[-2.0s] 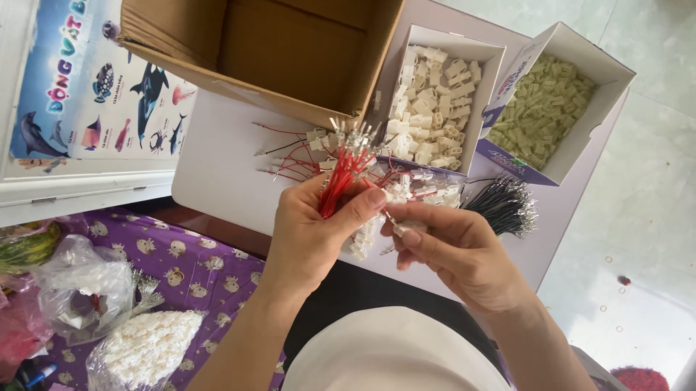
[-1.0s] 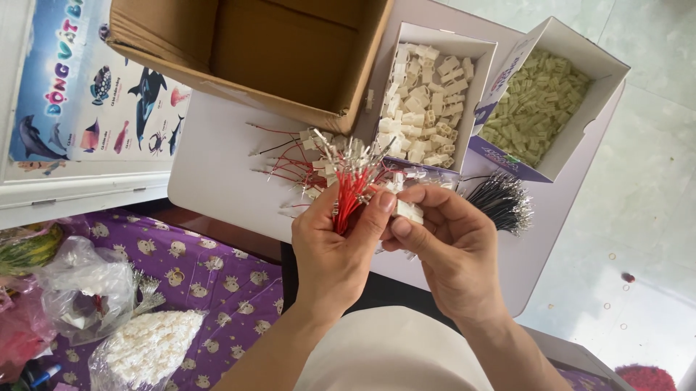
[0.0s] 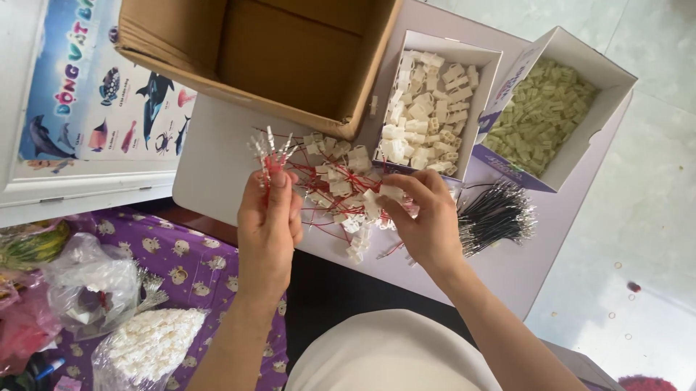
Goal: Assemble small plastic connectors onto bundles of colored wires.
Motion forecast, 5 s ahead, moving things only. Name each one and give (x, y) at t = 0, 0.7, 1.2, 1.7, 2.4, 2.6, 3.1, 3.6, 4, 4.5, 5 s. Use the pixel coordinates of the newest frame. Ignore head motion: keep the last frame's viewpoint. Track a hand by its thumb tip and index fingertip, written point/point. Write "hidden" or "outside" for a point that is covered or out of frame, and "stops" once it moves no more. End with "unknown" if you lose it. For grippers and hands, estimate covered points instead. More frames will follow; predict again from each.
bundle of red wires: (273, 167) (303, 172) (329, 171) (345, 182) (356, 184) (359, 186) (355, 191) (365, 187) (356, 185) (362, 193) (373, 206)
bunch of white plastic connectors: hidden hidden hidden (446, 102) (437, 215) (433, 218) (445, 219) (430, 226) (435, 219) (443, 226) (441, 232)
left hand: (278, 173)/(295, 184) (309, 180)/(326, 195) (333, 185)/(353, 194) (364, 194)/(363, 202) (397, 204)/(380, 187) (389, 195)/(380, 197) (380, 208)/(371, 217) (390, 200)/(388, 206) (381, 198)/(377, 205) (381, 214)/(375, 219) (397, 226)/(390, 226)
right hand: (381, 202)/(384, 180) (390, 115)/(408, 93) (404, 103)/(410, 110) (472, 72)/(451, 54) (419, 188)/(407, 188) (422, 186)/(410, 189) (429, 217)/(416, 190) (433, 200)/(399, 187) (414, 219)/(404, 188) (432, 227)/(409, 207) (417, 233)/(401, 221)

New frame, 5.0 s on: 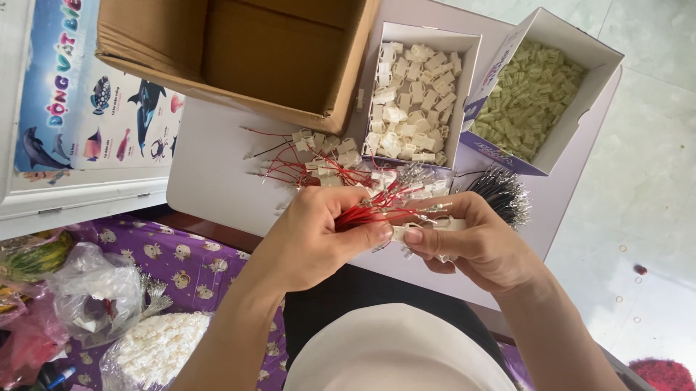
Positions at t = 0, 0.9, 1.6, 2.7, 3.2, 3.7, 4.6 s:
bundle of red wires: (364, 212) (364, 200) (353, 200) (372, 202) (371, 200) (370, 197) (353, 195)
bunch of white plastic connectors: (435, 234) (446, 222) (448, 216) (441, 216) (439, 218) (437, 221) (449, 219)
left hand: (388, 230)/(383, 230) (392, 217)/(389, 215) (377, 216)/(371, 212) (385, 218)/(375, 207) (386, 219)/(379, 209) (392, 211)/(385, 209) (384, 207)/(379, 204)
right hand: (411, 236)/(396, 224) (453, 191)/(417, 189) (436, 214)/(427, 189) (416, 217)/(409, 203) (412, 219)/(403, 203) (412, 218)/(400, 201) (431, 229)/(418, 196)

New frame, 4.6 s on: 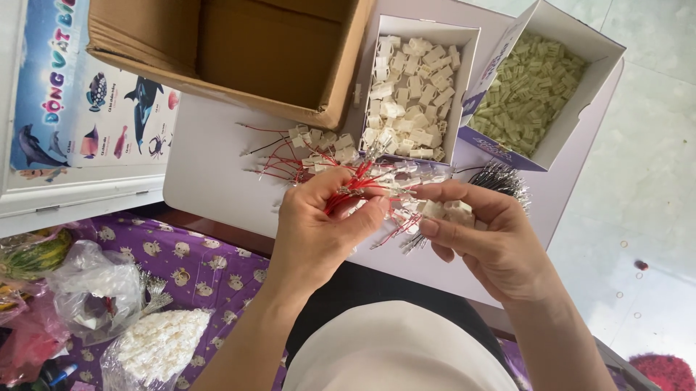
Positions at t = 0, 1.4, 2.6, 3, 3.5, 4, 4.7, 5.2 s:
bundle of red wires: (351, 191) (355, 192) (369, 201) (378, 203) (381, 206) (383, 210) (369, 200) (373, 204)
bunch of white plastic connectors: (449, 215) (438, 218) (459, 222) (456, 226) (446, 229) (448, 233) (442, 220) (435, 218)
left hand: (383, 204)/(378, 201) (384, 204)/(384, 198) (393, 212)/(379, 218) (398, 213)/(386, 215) (395, 220)/(385, 214) (394, 228)/(390, 216) (395, 205)/(390, 209) (393, 217)/(391, 206)
right hand: (431, 226)/(418, 193) (410, 226)/(404, 200) (453, 203)/(445, 186) (456, 194)/(452, 200) (436, 196)/(435, 203) (437, 201)/(436, 205) (451, 186)/(429, 183) (440, 209)/(426, 197)

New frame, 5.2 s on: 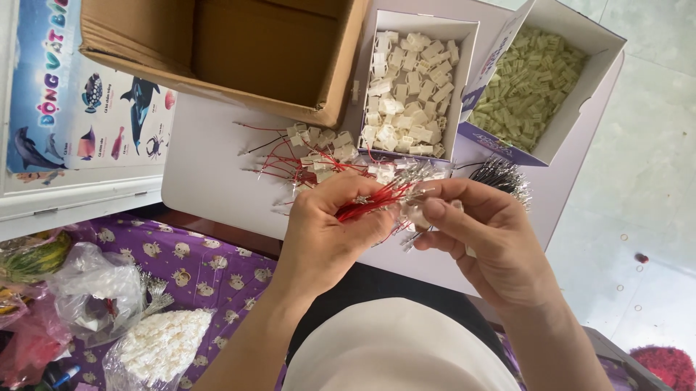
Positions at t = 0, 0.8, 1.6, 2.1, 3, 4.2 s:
bundle of red wires: (372, 201) (361, 191) (386, 219) (377, 202) (381, 212) (348, 194)
bunch of white plastic connectors: (435, 215) (435, 211) (445, 216) (439, 214) (428, 216) (447, 200)
left hand: (392, 214)/(390, 203) (387, 202)/(377, 201) (399, 236)/(396, 221) (403, 215)/(386, 223) (408, 226)/(410, 214) (386, 198)/(383, 202)
right hand: (440, 205)/(426, 193) (441, 223)/(439, 190) (457, 227)/(444, 163) (452, 215)/(446, 162) (454, 192)/(435, 194) (449, 209)/(437, 158)

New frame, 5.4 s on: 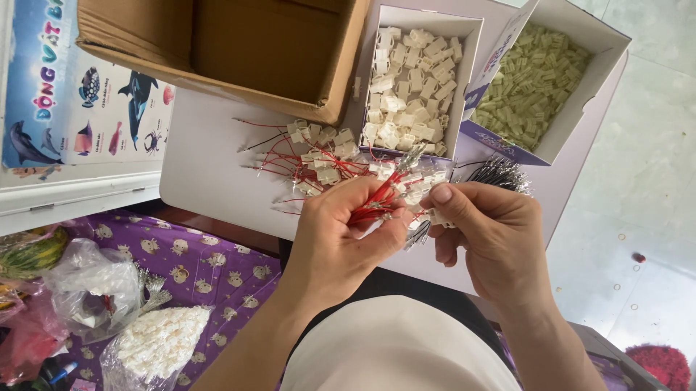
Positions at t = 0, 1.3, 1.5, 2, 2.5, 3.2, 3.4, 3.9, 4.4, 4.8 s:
left hand: (404, 219)/(396, 216) (416, 216)/(411, 213) (406, 206)/(404, 219) (405, 214)/(402, 213) (392, 204)/(384, 205) (394, 214)/(387, 211) (397, 217)/(387, 215) (396, 222)/(387, 214) (396, 220)/(388, 216) (403, 215)/(393, 212)
right hand: (444, 189)/(430, 202) (435, 190)/(422, 209) (430, 196)/(427, 193) (430, 199)/(426, 189) (487, 175)/(466, 161) (447, 217)/(452, 188) (439, 224)/(452, 207) (426, 224)/(434, 209) stops

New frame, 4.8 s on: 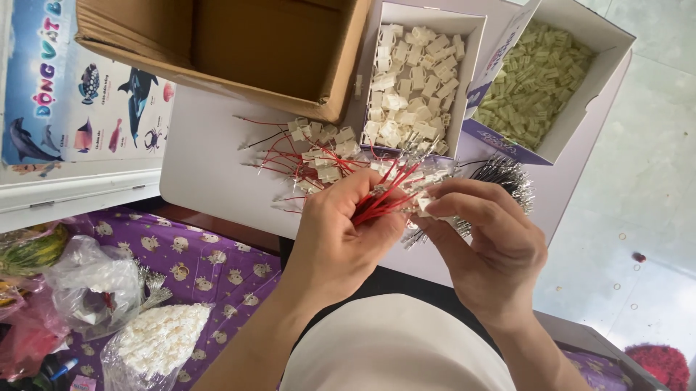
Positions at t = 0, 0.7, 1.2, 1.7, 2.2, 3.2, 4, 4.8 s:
bundle of red wires: (381, 200) (374, 210) (340, 189) (317, 170) (251, 162) (175, 186) (184, 167) (299, 166)
bunch of white plastic connectors: (420, 204) (417, 224) (430, 207) (411, 210) (391, 174) (377, 177) stops
bunch of white plastic connectors: hidden hidden hidden hidden hidden hidden (398, 115) (427, 106)
left hand: (403, 215)/(394, 211) (399, 216)/(397, 217) (324, 169)/(355, 188) (324, 166)/(359, 174) (230, 148)/(257, 141) (166, 177)/(185, 176) (196, 155)/(216, 150) (338, 163)/(344, 164)
right hand: (423, 222)/(435, 208) (436, 192)/(402, 192) (417, 198)/(415, 189) (387, 211)/(389, 202) (367, 175)/(369, 163) (384, 111)/(401, 87) (385, 113)/(400, 122) (438, 70)/(414, 66)

